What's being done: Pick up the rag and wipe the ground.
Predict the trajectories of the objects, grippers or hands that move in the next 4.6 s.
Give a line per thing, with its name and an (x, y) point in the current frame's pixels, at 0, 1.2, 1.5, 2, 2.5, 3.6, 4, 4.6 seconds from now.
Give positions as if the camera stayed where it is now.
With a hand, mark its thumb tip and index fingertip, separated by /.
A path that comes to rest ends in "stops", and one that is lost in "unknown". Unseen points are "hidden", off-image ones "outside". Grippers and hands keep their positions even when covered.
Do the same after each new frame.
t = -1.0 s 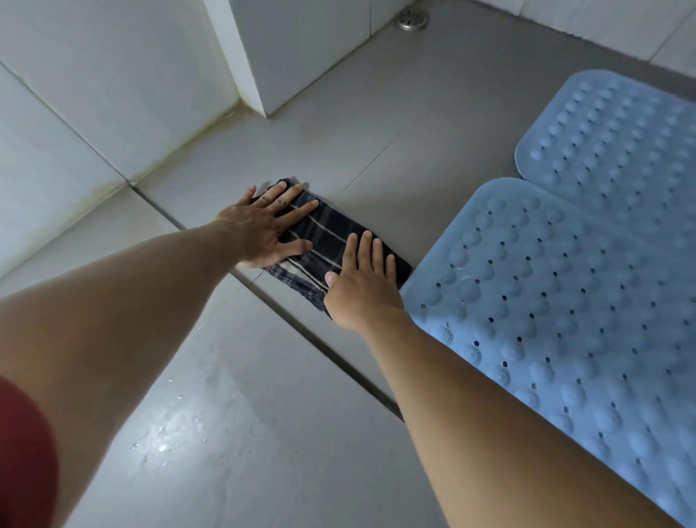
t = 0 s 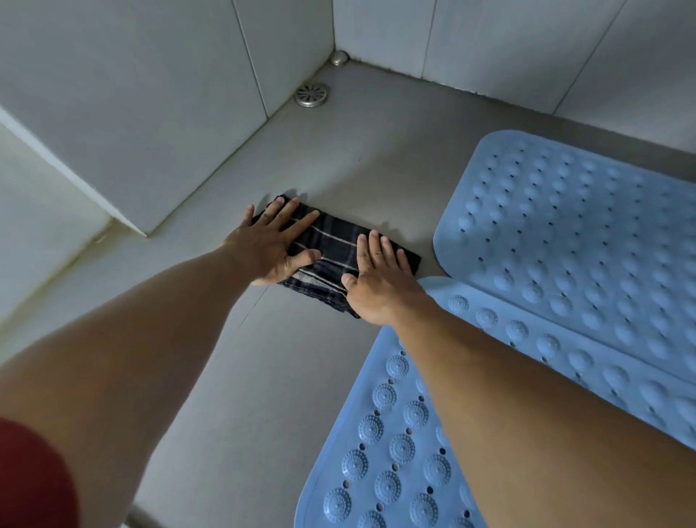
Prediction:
black plaid rag: (329, 255) (345, 215) (360, 196) (391, 161) (413, 135) (432, 111) (440, 111) outside
left hand: (321, 250)/(316, 209) (340, 210)/(336, 171) (357, 189)/(352, 154) (386, 153)/(382, 122) (408, 128)/(401, 101) (414, 93)/(420, 77) (414, 92)/(408, 87) outside
right hand: (351, 271)/(364, 234) (354, 236)/(379, 205) (372, 213)/(395, 185) (406, 170)/(423, 149) (426, 144)/(444, 125) (453, 110)/(464, 96) (475, 112)/(480, 99) outside

